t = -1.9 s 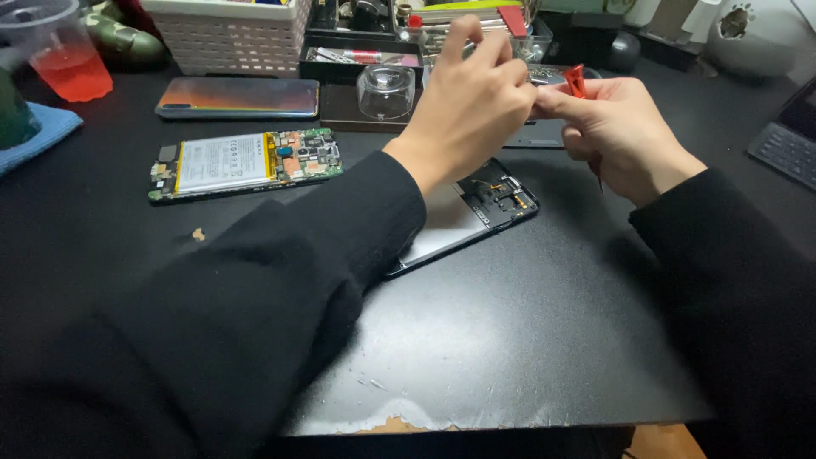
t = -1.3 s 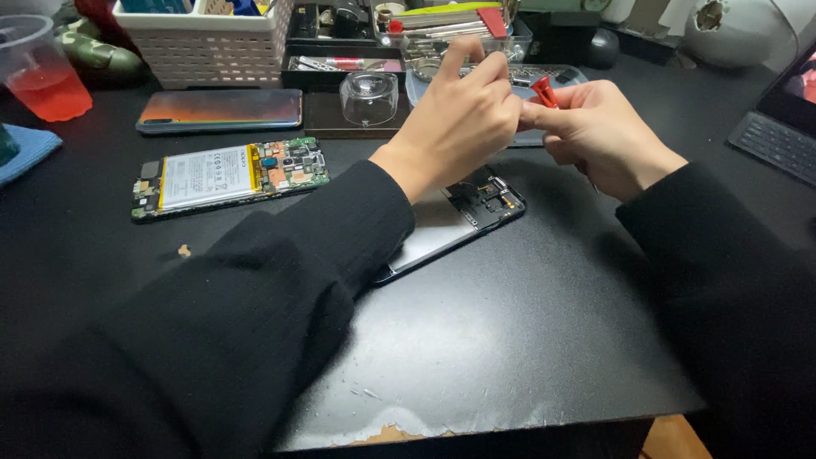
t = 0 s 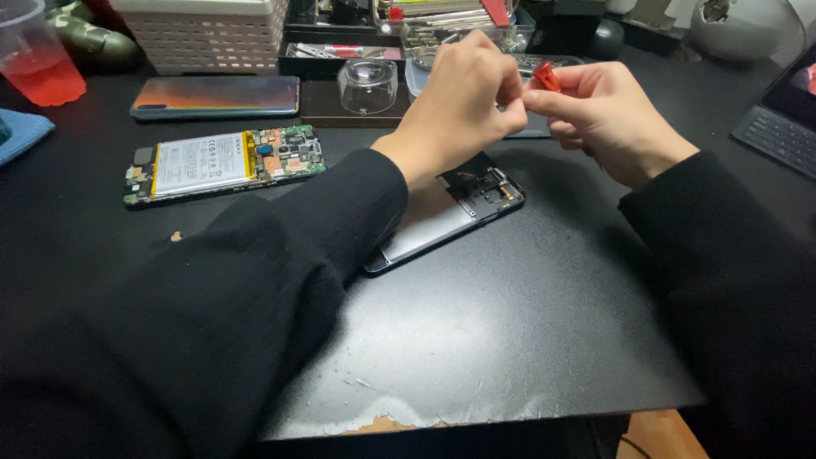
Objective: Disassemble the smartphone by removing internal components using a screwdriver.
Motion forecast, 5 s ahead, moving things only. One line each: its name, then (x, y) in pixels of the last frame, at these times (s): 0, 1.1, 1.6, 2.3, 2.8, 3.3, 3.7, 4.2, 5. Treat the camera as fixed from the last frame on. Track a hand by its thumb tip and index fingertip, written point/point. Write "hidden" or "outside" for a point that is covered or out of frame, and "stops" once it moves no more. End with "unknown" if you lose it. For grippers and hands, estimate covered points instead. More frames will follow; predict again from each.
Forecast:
red screwdriver: (548, 82) (561, 88) (537, 93) (570, 81) (568, 84) (543, 106) (540, 109) (540, 108) (316, 231)
black phone midframe with silver panel: (440, 213) (440, 213) (440, 213) (439, 211) (426, 168) (405, 167) (397, 162) (389, 160) (275, 66)
opened smartphone with battery and circuit board: (224, 164) (224, 164) (224, 164) (224, 164) (224, 164) (224, 164) (224, 164) (224, 164) (227, 186)
left hand: (519, 103)/(510, 107) (498, 128)/(491, 138) (471, 137)/(466, 143) (453, 251)/(433, 154) (429, 225)/(434, 111) (415, 220)/(417, 118) (410, 216)/(406, 114) (403, 212)/(399, 110) (285, 128)/(268, 71)
right hand: (523, 97)/(524, 106) (542, 91)/(544, 96) (516, 103)/(523, 98) (546, 80)/(559, 87) (558, 83)/(545, 78) (523, 105)/(520, 108) (515, 108)/(516, 107) (519, 109)/(515, 109) (282, 243)/(270, 209)

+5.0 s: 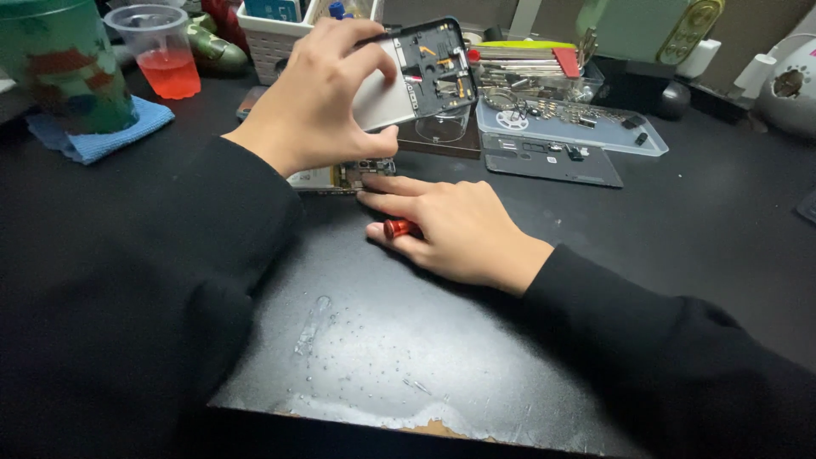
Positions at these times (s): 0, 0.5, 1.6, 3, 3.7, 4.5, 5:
red screwdriver: (399, 228) (426, 233) (525, 235) (691, 119) (717, 174) (697, 98) (603, 137)
black phone midframe with silver panel: (395, 79) (379, 90) (396, 163) (638, 148) (676, 202) (668, 217) (668, 217)
opened smartphone with battery and circuit board: (325, 177) (349, 180) (437, 218) (474, 217) (455, 215) (455, 216) (486, 229)
left hand: (386, 134)/(385, 83) (367, 134)/(371, 95) (375, 191)/(384, 169) (519, 236)/(504, 171) (493, 241)/(482, 203) (482, 250)/(480, 209) (507, 262)/(516, 221)
right hand: (372, 233)/(360, 202) (398, 238)/(379, 193) (489, 232)/(525, 248) (653, 114)/(649, 129) (667, 175)/(700, 214) (735, 47)/(726, 44) (626, 101)/(650, 87)

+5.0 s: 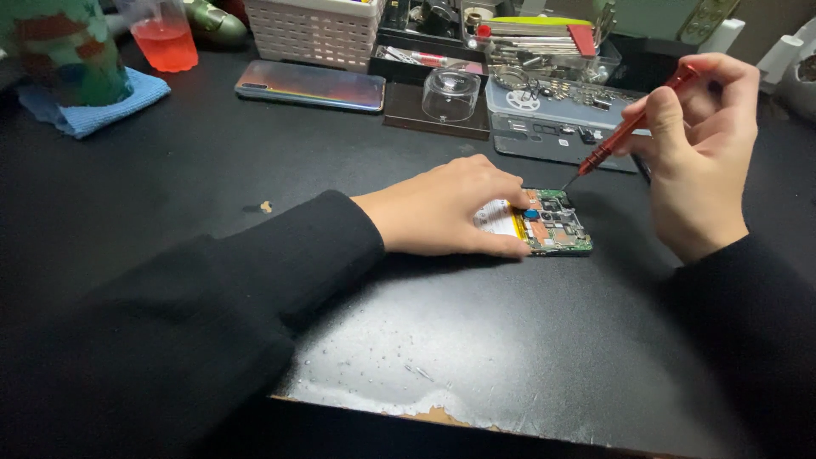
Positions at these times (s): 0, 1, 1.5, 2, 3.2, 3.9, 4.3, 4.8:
red screwdriver: (631, 125) (615, 135) (613, 137) (626, 136) (597, 173) (649, 108) (708, 116) (651, 187)
opened smartphone with battery and circuit board: (504, 221) (501, 212) (504, 211) (508, 224) (503, 245) (559, 226) (554, 222) (550, 209)
left hand: (525, 255)/(534, 212) (517, 238)/(534, 208) (524, 239)/(537, 208) (541, 236)/(520, 212) (482, 173)/(465, 180) (548, 236)/(573, 178) (509, 237)/(514, 128) (505, 242)/(513, 132)
right hand: (660, 86)/(686, 71) (638, 97)/(672, 89) (643, 106)/(670, 108) (660, 103)/(683, 104) (570, 190)/(552, 216) (622, 110)/(600, 128) (790, 49)/(728, 83) (682, 210)/(684, 193)

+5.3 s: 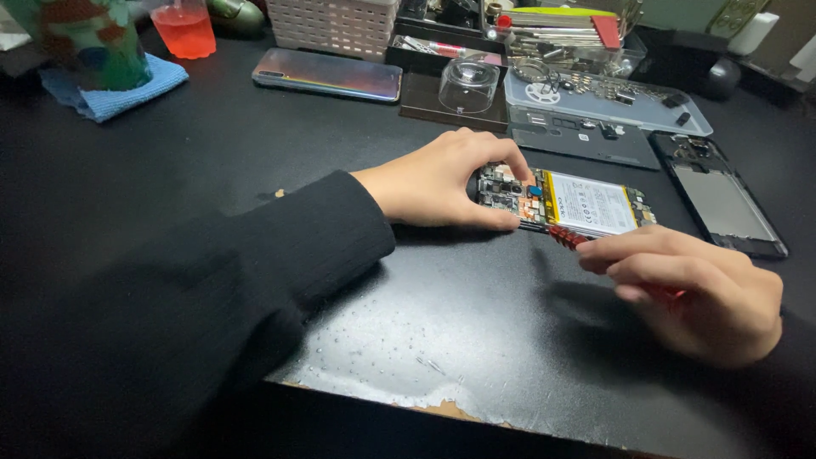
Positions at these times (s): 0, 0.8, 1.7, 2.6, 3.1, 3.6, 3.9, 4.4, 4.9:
red screwdriver: (587, 247) (627, 244) (568, 257) (587, 252) (741, 281) (703, 270) (691, 267) (670, 288) (654, 230)
small blue fingerprint sensor with flex cable: (534, 191) hidden (531, 201) (538, 197) (526, 157) (513, 152) (506, 148) (493, 142) (493, 142)
left hand: (516, 227)/(526, 187) (516, 225)/(534, 215) (528, 223)/(543, 202) (541, 212)/(540, 201) (524, 153)/(528, 151) (481, 145)/(486, 141) (488, 152)/(483, 156) (489, 121)/(474, 120) (506, 239)/(513, 176)
right hand: (624, 289)/(616, 277) (650, 256)/(644, 251) (620, 331)/(571, 281) (593, 301)/(589, 286) (705, 263)/(683, 249) (664, 243)/(666, 237) (657, 236)/(657, 239) (617, 233)/(627, 240) (587, 250)/(613, 164)

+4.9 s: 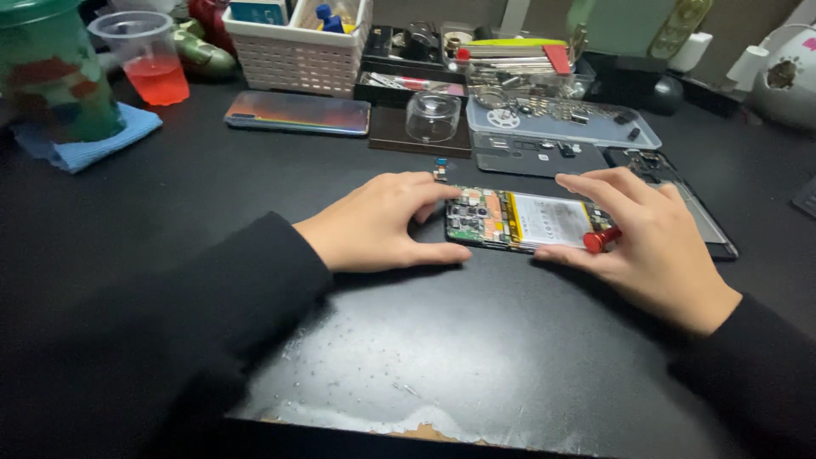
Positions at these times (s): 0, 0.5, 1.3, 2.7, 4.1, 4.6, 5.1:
red screwdriver: (602, 238) (596, 231) (720, 198) (686, 229) (779, 180) (720, 187) (641, 177)
opened smartphone with battery and circuit board: (532, 221) (531, 224) (533, 240) (560, 272) stops
left hand: (465, 258)/(470, 196) (473, 260)/(461, 191) (473, 271)/(458, 202) (514, 336)/(491, 263) (529, 321)/(495, 224) (534, 332)/(489, 244) (506, 301)/(480, 235)
right hand: (545, 261)/(560, 180) (545, 265)/(547, 188) (690, 189)/(664, 171) (687, 219)/(719, 201) (761, 165)/(758, 172) (747, 176)/(690, 188) (664, 156)/(642, 164)

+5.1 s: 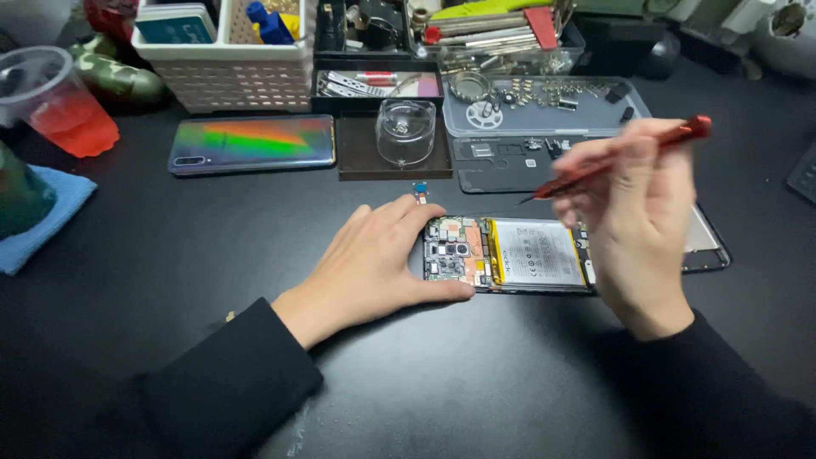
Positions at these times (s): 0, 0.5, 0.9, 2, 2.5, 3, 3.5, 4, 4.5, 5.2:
red screwdriver: (612, 161) (523, 175) (514, 185) (553, 188) (539, 289) (518, 308) (480, 329) (482, 324) stops
left hand: (469, 296)/(443, 220) (465, 307)/(440, 228) (463, 310)/(445, 225) (467, 290)/(451, 232) (470, 298)/(462, 249) (467, 293)/(464, 243) (460, 287)/(463, 248) (449, 278)/(466, 248) (460, 255)/(458, 254) (457, 254)/(453, 250)
right hand: (638, 138)/(613, 144) (507, 183)/(552, 141) (497, 187)/(549, 153) (536, 188)/(590, 161) (508, 290)/(538, 280) (496, 300)/(510, 303) (476, 340)/(448, 331) (473, 329)/(441, 325) stops

